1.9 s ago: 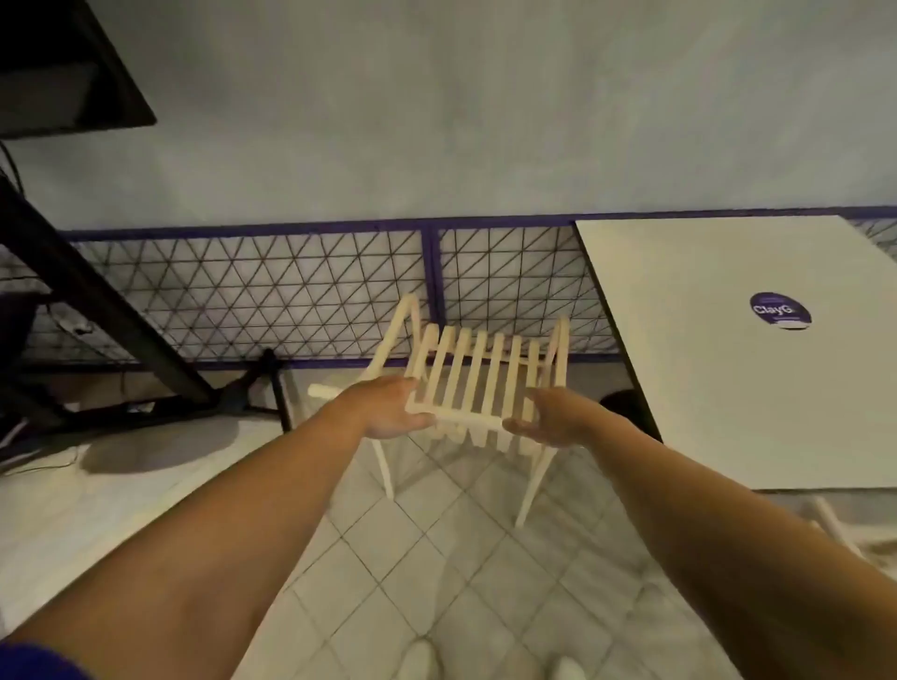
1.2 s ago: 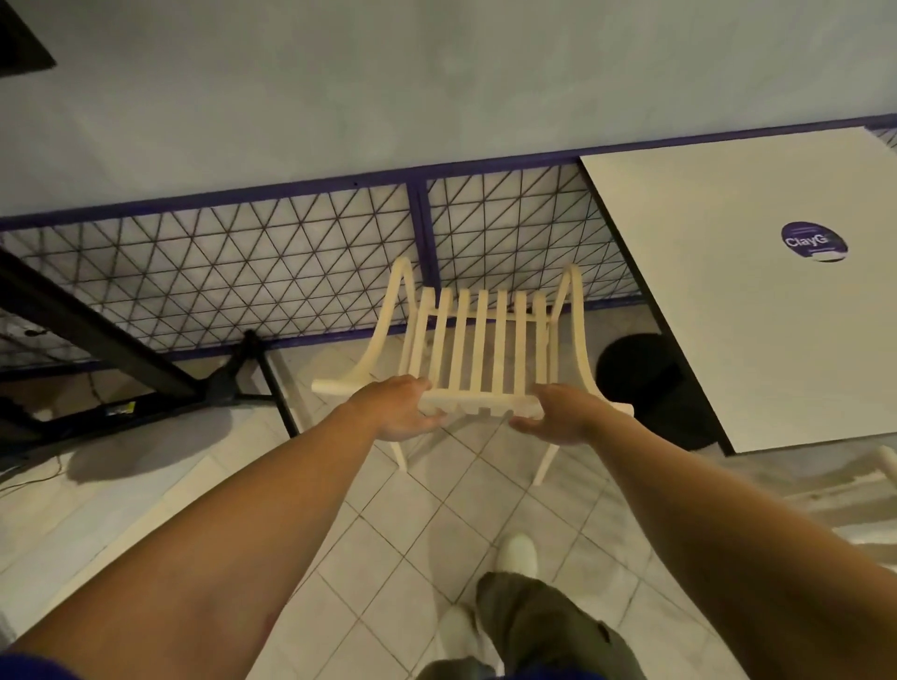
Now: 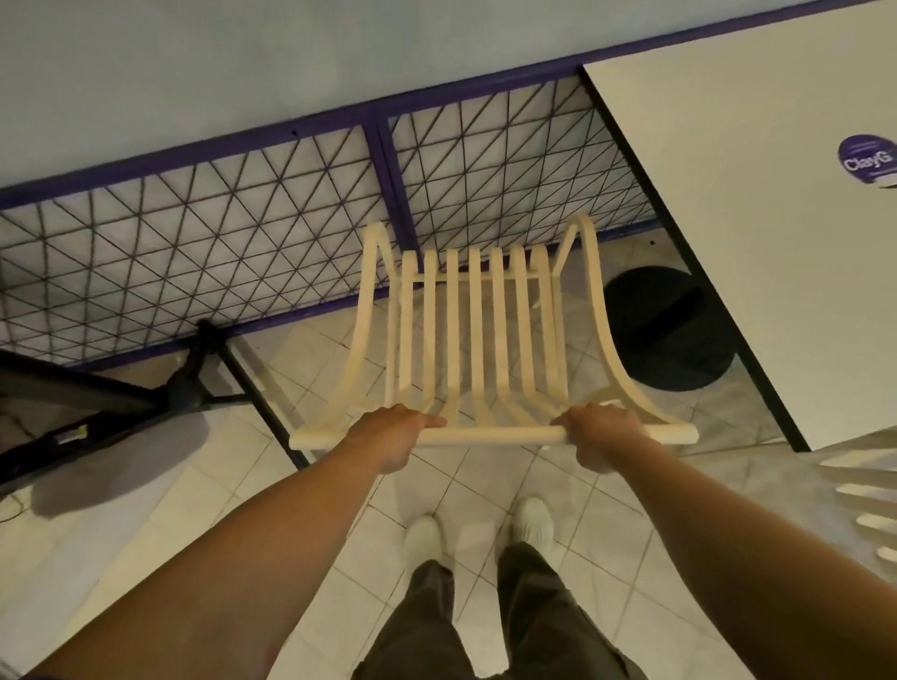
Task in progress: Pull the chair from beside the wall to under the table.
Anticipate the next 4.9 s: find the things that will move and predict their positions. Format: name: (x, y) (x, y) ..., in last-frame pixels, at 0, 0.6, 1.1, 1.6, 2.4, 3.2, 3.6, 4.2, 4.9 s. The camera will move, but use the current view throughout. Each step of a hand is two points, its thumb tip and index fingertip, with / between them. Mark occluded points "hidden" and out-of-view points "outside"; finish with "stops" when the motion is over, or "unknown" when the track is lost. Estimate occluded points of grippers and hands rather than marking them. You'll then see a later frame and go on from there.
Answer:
cream slatted armchair: (476, 358) (491, 370) (489, 375) (494, 373) (479, 355) (473, 345) (476, 348) (487, 351) (476, 300)
left hand: (393, 440)/(445, 411) (384, 423)/(437, 410) (380, 420)/(429, 409) (382, 427)/(431, 411) (370, 412)/(430, 404) (348, 353)/(405, 367) (352, 346)/(407, 364) (345, 338)/(406, 357) (357, 264)/(406, 294)
right hand: (579, 448)/(555, 424) (558, 485)/(545, 458) (539, 496)/(530, 467) (543, 505)/(526, 477) (552, 501)/(530, 455) (488, 485)/(482, 453) (475, 494)/(474, 455) (482, 510)/(484, 446) (444, 443)/(460, 398)

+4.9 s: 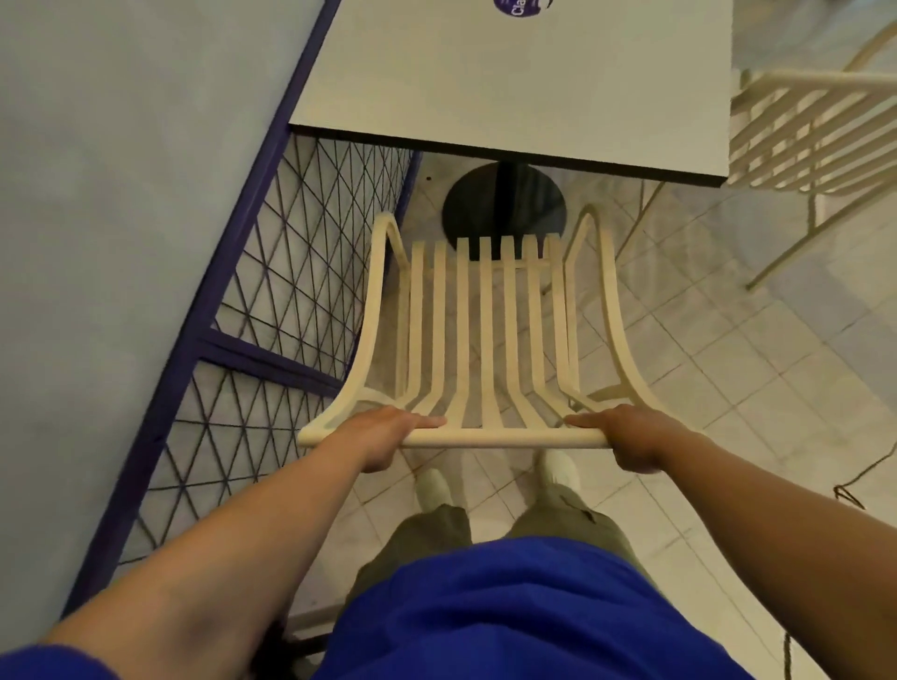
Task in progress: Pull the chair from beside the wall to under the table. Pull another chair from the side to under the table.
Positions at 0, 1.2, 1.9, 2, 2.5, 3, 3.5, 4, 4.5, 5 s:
cream slatted armchair: (486, 348) (458, 343) (449, 322) (450, 318) (449, 303) (445, 302) (790, 62) stops
left hand: (388, 444)/(447, 410) (342, 428)/(401, 399) (331, 394)/(392, 371) (329, 388)/(390, 366) (330, 368)/(389, 348) (364, 386)/(389, 342) (469, 353)/(451, 326) (781, 355)/(744, 311) outside/(883, 215) outside
right hand: (608, 448)/(566, 412) (520, 462)/(508, 427) (525, 431)/(503, 395) (523, 424)/(502, 388) (519, 407)/(498, 374) (477, 405)/(499, 365) (567, 357)/(582, 333) (810, 369)/(810, 345) outside outside

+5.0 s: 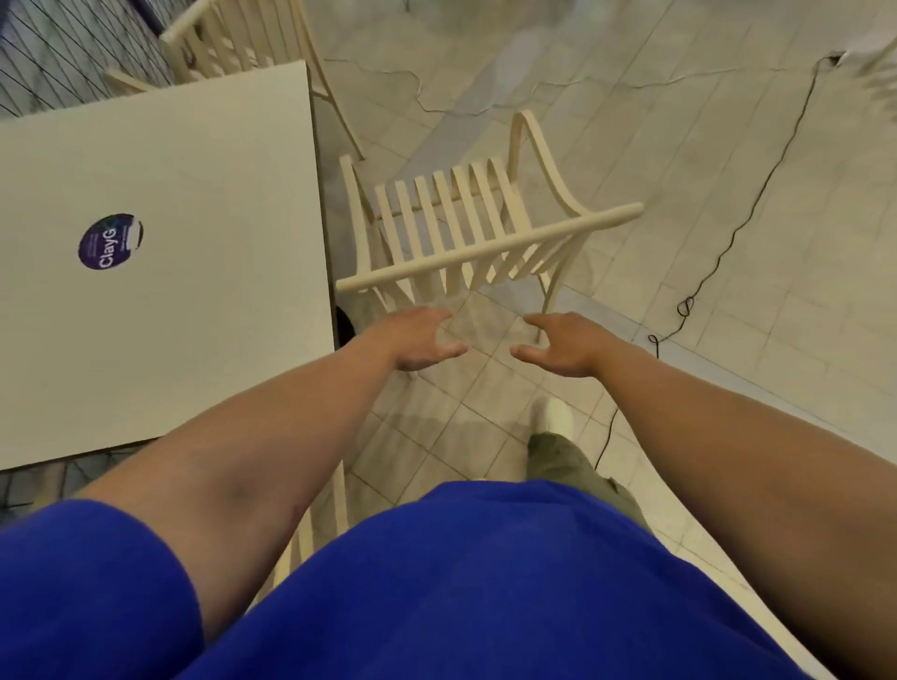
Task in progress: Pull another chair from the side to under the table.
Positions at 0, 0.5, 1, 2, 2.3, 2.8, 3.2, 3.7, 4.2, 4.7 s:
cream slatted armchair: (455, 236) (455, 236) (469, 227) (469, 231) (464, 222) (476, 194) (485, 174) (491, 171) (487, 191) (479, 214)
left hand: (471, 344)/(453, 308) (491, 264)/(459, 240) (447, 280)/(450, 256) (429, 281)/(460, 255) (444, 277)/(471, 247) (486, 246)/(499, 214) (525, 211)/(524, 183) (525, 204)/(528, 177) (544, 217)/(537, 190) (578, 225)/(550, 198)
right hand: (511, 346)/(528, 310) (551, 245)/(549, 216) (566, 250)/(539, 244) (590, 229)/(549, 225) (595, 204)/(553, 203) (605, 149)/(565, 158) (613, 110)/(574, 125) (614, 110)/(577, 123) (612, 109)/(574, 125) (584, 103)/(554, 125)

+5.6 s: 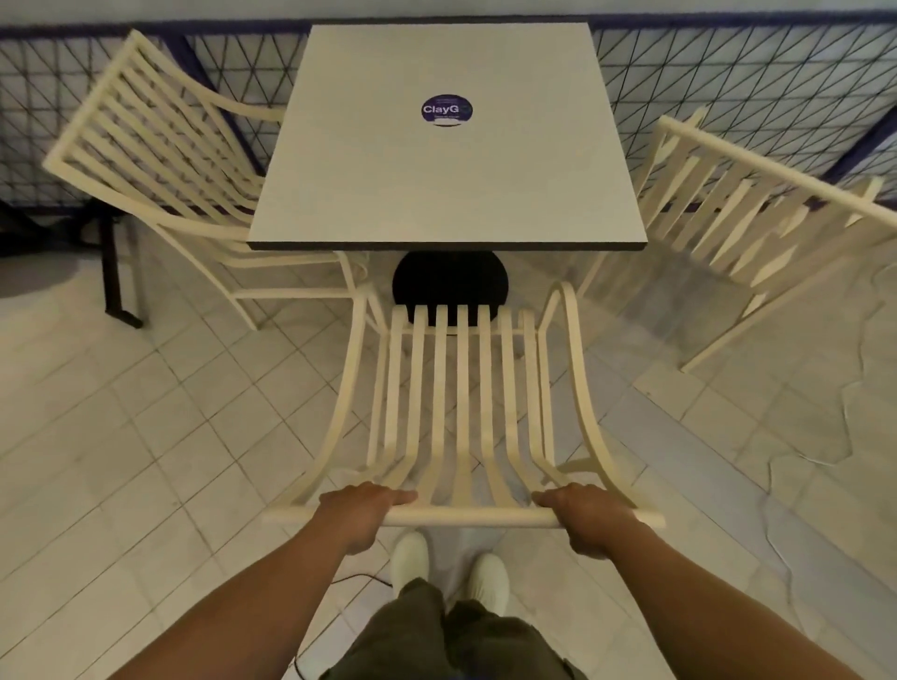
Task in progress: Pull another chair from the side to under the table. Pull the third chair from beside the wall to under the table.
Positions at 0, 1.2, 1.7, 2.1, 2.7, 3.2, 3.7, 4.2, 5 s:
cream slatted armchair: (462, 421) (462, 416) (464, 400) (464, 393) (463, 390) (463, 389) (461, 382) (444, 350) (444, 350)
left hand: (362, 521)/(416, 484) (355, 513)/(413, 472) (356, 483)/(414, 447) (357, 472)/(415, 437) (360, 468)/(417, 433) (358, 464)/(416, 431) (436, 497)/(448, 431) (487, 576)/(506, 529) (713, 631)/(709, 598)
right hand: (573, 526)/(533, 489) (573, 509)/(537, 470) (570, 484)/(533, 450) (569, 475)/(534, 439) (569, 469)/(534, 433) (571, 470)/(534, 435) (531, 474)/(532, 436) (544, 574)/(562, 546) outside/(786, 647)

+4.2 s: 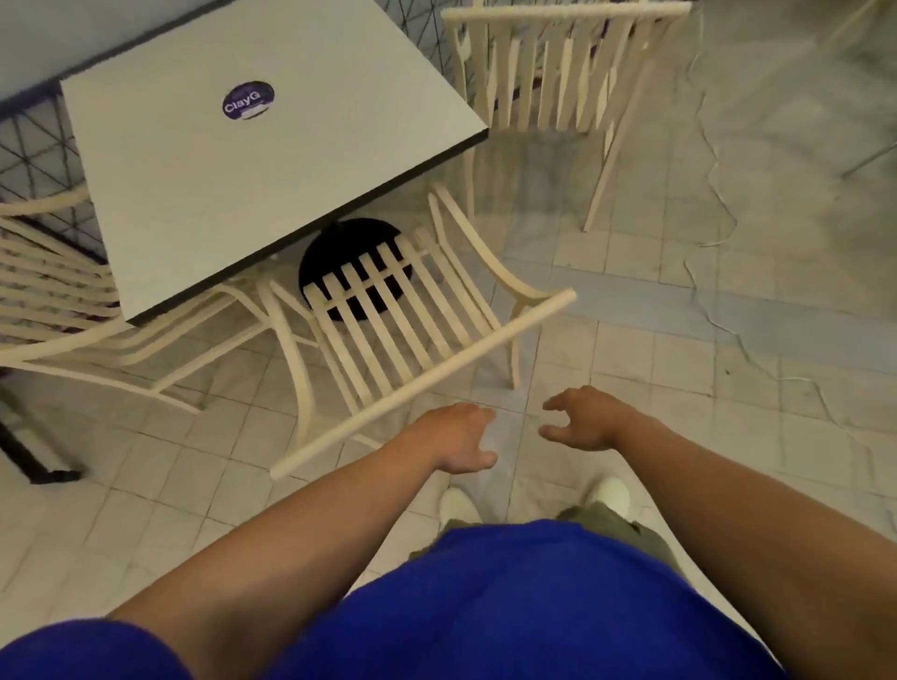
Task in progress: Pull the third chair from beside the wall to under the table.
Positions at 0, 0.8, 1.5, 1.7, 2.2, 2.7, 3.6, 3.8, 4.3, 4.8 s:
left hand: (496, 454)/(493, 415) (675, 387)/(665, 369) (631, 212)/(621, 206) (611, 169)/(600, 163) (597, 51)/(586, 43) (535, 11)/outside (478, 42)/(498, 37) (500, 35)/(488, 50) (527, 13)/(504, 47) (548, 61)/(560, 42)
right hand: (539, 427)/(544, 401) (740, 386)/(730, 368) (700, 194)/(693, 189) (688, 143)/(681, 139) (660, 24)/(649, 22) (619, 2)/outside (617, 37)/(595, 37) (618, 37)/(597, 37) (630, 24)/(608, 26) (667, 3)/(644, 11)

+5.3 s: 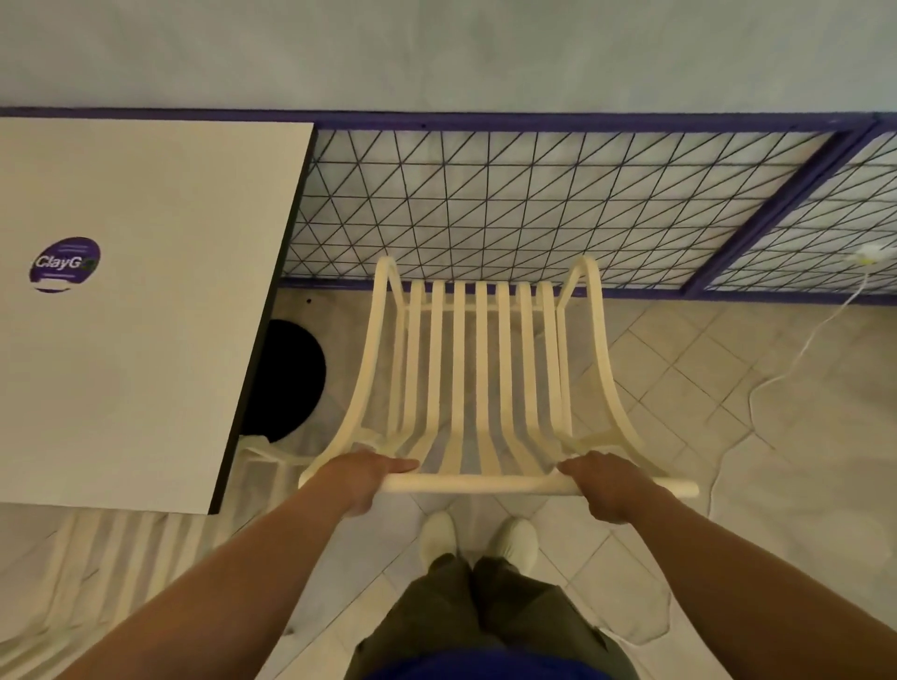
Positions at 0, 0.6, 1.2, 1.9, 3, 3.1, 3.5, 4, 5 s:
cream slatted armchair: (482, 393) (479, 392) (492, 381) (485, 373) (473, 379) (474, 376) (481, 362) (475, 353) (464, 337)
left hand: (367, 498)/(417, 460) (394, 494)/(441, 458) (422, 485)/(466, 441) (489, 499)/(506, 443) (502, 513)/(510, 444) (505, 506)/(512, 439) (545, 462)/(533, 406) (589, 426)/(557, 369) (590, 381)/(551, 333)
right hand: (590, 494)/(561, 464) (597, 493)/(558, 450) (622, 463)/(578, 429) (650, 399)/(600, 391) (635, 390)/(597, 379) (638, 384)/(594, 375) (646, 315)/(596, 324) (629, 262)/(584, 283) (596, 227)/(560, 247)

